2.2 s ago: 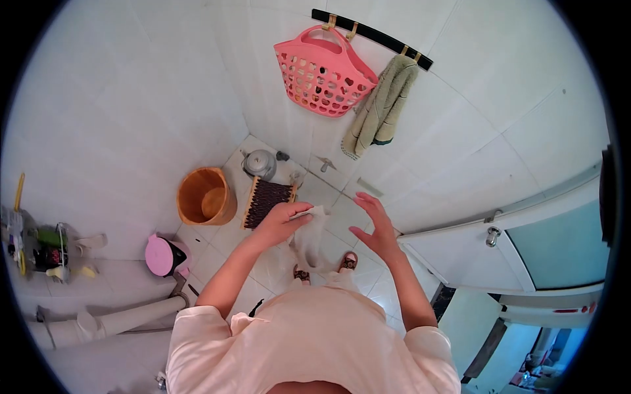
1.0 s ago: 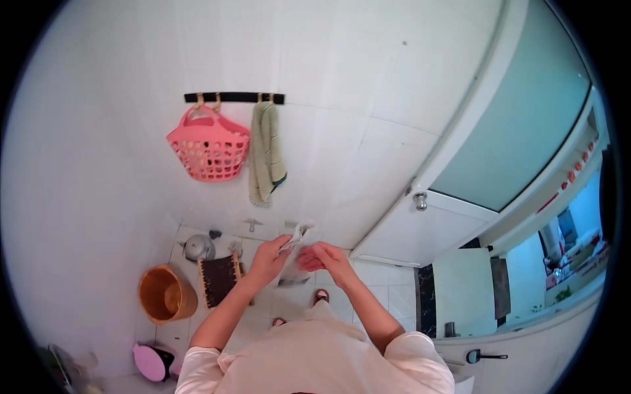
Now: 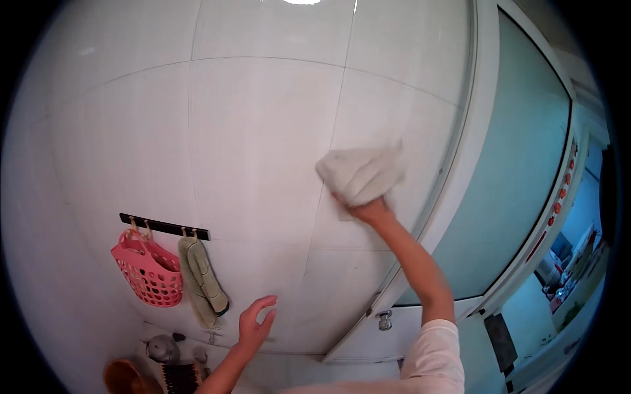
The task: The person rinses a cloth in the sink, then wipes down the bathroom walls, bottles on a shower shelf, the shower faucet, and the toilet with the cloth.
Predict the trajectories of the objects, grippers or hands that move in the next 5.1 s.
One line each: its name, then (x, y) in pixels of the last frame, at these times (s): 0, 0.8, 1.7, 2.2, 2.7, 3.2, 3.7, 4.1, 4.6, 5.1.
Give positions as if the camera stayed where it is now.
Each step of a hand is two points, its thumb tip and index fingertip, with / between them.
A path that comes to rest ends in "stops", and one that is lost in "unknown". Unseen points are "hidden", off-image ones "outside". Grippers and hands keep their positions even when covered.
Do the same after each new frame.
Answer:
white cloth: (361, 173) (381, 95) (215, 23) (125, 121) (94, 245) hidden hidden hidden hidden hidden
left hand: (275, 311)/(274, 300) (289, 294)/(287, 282) (194, 303)/(193, 294) (157, 341)/(154, 334) outside unknown
right hand: (342, 192)/(344, 166) (377, 119)/(376, 100) (190, 48)/(188, 26) (122, 128)/(119, 117) (79, 221)/(75, 213) unknown

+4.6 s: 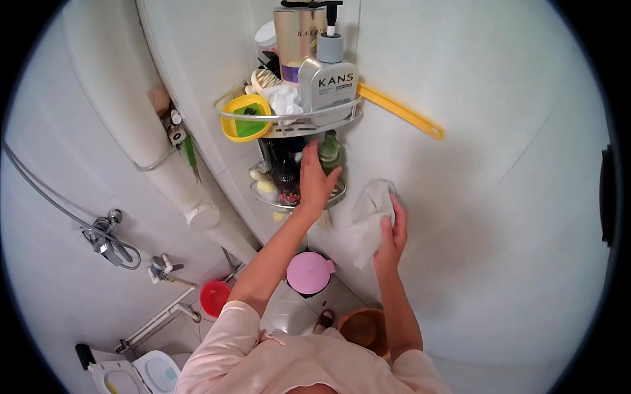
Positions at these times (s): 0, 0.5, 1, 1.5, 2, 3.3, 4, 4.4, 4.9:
white cloth: (372, 217) (359, 218) (312, 251) (324, 201) (311, 208) (331, 216) (322, 190) (317, 184) (300, 201)
green pump bottle: (330, 153) (344, 212) (296, 246) (268, 255) (263, 251) (280, 214) (238, 275) (244, 287) (243, 291)
round black pump bottle with pink label: (287, 177) (287, 177) (287, 177) (287, 177) (287, 177) (288, 179) (240, 232) (232, 251) (226, 254)
left hand: (337, 169)/(316, 138) (343, 230)/(341, 177) (299, 252)/(283, 221) (273, 261)/(258, 235) (265, 254)/(249, 229) (279, 205)/(279, 166) (231, 275)/(227, 228) (239, 285)/(230, 251) (237, 287)/(226, 257)
right hand: (385, 216)/(391, 197) (363, 198)/(348, 176) (324, 251)/(319, 230) (313, 218)/(305, 206) (300, 222)/(293, 207) (318, 223)/(310, 212) (323, 189)/(317, 182) (313, 179)/(305, 175) (294, 200)/(285, 197)

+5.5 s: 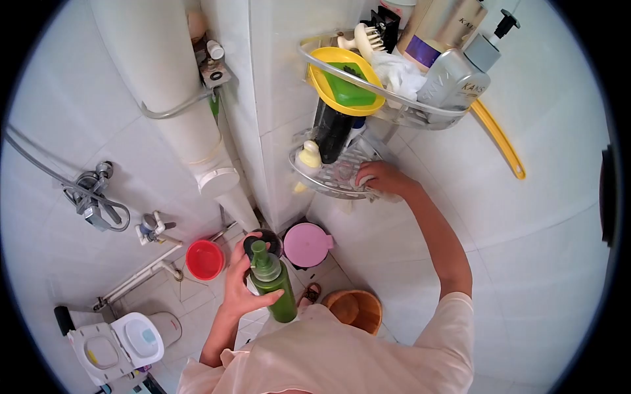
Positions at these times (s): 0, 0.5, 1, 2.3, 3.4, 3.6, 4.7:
white cloth: (380, 185) (381, 187) (380, 178) (390, 248) (366, 211) (346, 221) (307, 243)
green pump bottle: (273, 284) (294, 270) (363, 219) (404, 188) (400, 154) stops
round black pump bottle with pink label: (263, 245) (291, 229) (347, 167) (341, 159) stops
left hand: (281, 291)/(269, 250) (299, 279)/(293, 227) (363, 230)/(366, 169) (408, 209)/(404, 157) (357, 233)/(355, 205) (339, 248)/(337, 225) (285, 237)/(284, 226)
right hand: (364, 189)/(356, 184) (380, 177)/(376, 170) (368, 164)/(361, 156) (402, 241)/(404, 230) (354, 222)/(363, 198) (353, 223)/(359, 199) (326, 243)/(323, 225)

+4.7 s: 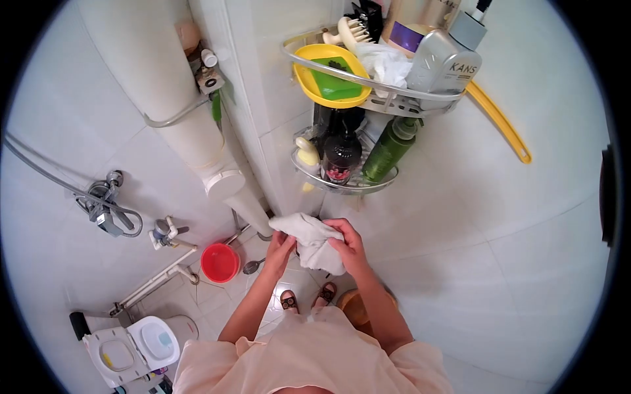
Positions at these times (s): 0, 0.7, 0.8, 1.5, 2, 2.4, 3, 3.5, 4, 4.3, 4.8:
white cloth: (313, 240) (305, 193) (312, 192) (325, 203) (306, 193) (312, 196) (296, 193) (296, 188) (299, 184) (308, 174) (304, 182)
round black pump bottle with pink label: (341, 156) (341, 156) (341, 156) (356, 154) (356, 154) (352, 151) (358, 151) stops
tall-handled pale yellow brush: (307, 154) (307, 154) (307, 154) (307, 154) (307, 154) (307, 154) (318, 145) (361, 179) (360, 193) (359, 194) (314, 141)
left hand: (291, 235)/(291, 225) (314, 207)/(317, 194) (317, 209)/(321, 194) (316, 209)/(316, 193) (310, 203)/(307, 188) (323, 214)/(324, 199) (316, 209)/(315, 191) (319, 200)/(321, 174) (319, 186)/(319, 169) stops
right hand: (330, 239)/(326, 222) (359, 202)/(372, 180) (350, 182)/(372, 155) (346, 170)/(374, 142) (346, 171)/(376, 143) (338, 188)/(349, 162) (337, 161)/(341, 139) (395, 188)/(390, 174) (380, 206)/(371, 197) (387, 209)/(383, 200) (333, 149)/(331, 135)

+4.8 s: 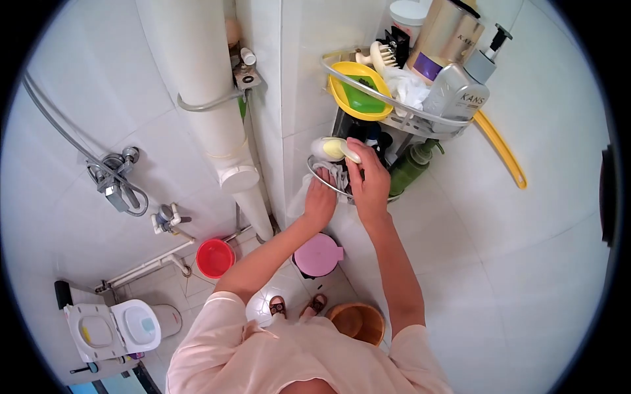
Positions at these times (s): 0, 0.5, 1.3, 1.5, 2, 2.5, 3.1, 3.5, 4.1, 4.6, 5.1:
white cloth: (315, 187) (323, 203) (293, 202) (313, 198) (340, 238) (425, 161) (446, 203) (461, 211) (463, 124) (457, 171) (437, 143)
tall-handled pale yellow brush: (333, 149) (330, 160) (327, 167) (332, 171) stops
silver KANS pump bottle: (456, 97) (456, 97) (456, 97) (456, 97) (456, 97) (456, 97) (459, 98) (455, 96) (409, 55) (304, 161) (328, 183)
left hand: (331, 191)/(331, 175) (315, 210)/(322, 194) (291, 201)/(289, 185) (299, 198)/(296, 177) (335, 245)/(335, 220) (353, 179)/(368, 149) (460, 101)/(446, 60) (462, 103)/(451, 65) (413, 42)/outside (287, 169)/(257, 122) (321, 189)/(293, 143)
right hand: (351, 157)/(351, 144) (342, 161)/(341, 148) (332, 166)/(330, 146) (344, 178)/(343, 159) (338, 265)/(349, 237) (428, 168)/(437, 144) (457, 208)/(469, 188) (471, 208)/(482, 188) (450, 149)/(458, 116) (473, 185)/(488, 165) (424, 163)/(437, 130)

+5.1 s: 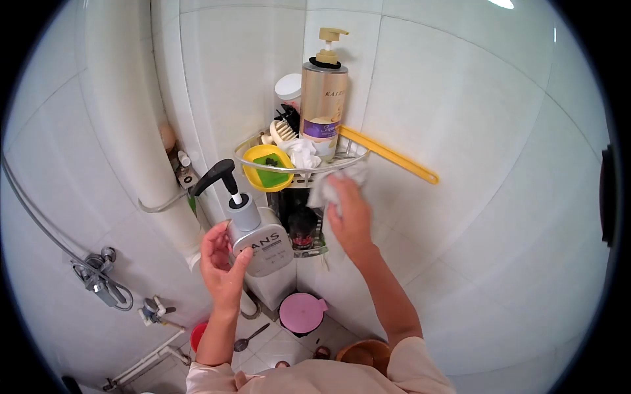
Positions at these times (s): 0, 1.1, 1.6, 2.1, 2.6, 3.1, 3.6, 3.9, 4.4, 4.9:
white cloth: (335, 185) (338, 184) (331, 187) (369, 205) (350, 193) (370, 232) (375, 254) (344, 267) (268, 195) (248, 188)
silver KANS pump bottle: (261, 245) (281, 256) (273, 260) (284, 232) (338, 134) (354, 134) (344, 141) stops
yellow soap dish with green soap: (268, 167) (268, 167) (268, 167) (268, 167) (268, 167) (268, 167) (268, 167) (268, 170) (216, 221) (204, 241)
left hand: (250, 250)/(224, 224) (272, 263)/(247, 235) (265, 267)/(240, 239) (274, 240)/(244, 203) (340, 144)/(317, 111) (354, 137)/(343, 112) (253, 193)/(236, 182) (255, 183)/(257, 182) (199, 234)/(209, 223) (190, 255)/(198, 244)
right hand: (332, 205)/(330, 176) (360, 200)/(352, 166) (349, 204)/(344, 169) (395, 205)/(391, 182) (365, 205)/(361, 183) (385, 228)/(385, 213) (394, 245)/(385, 230) (363, 252)/(352, 235) (276, 241)/(276, 209) (251, 214)/(252, 183)

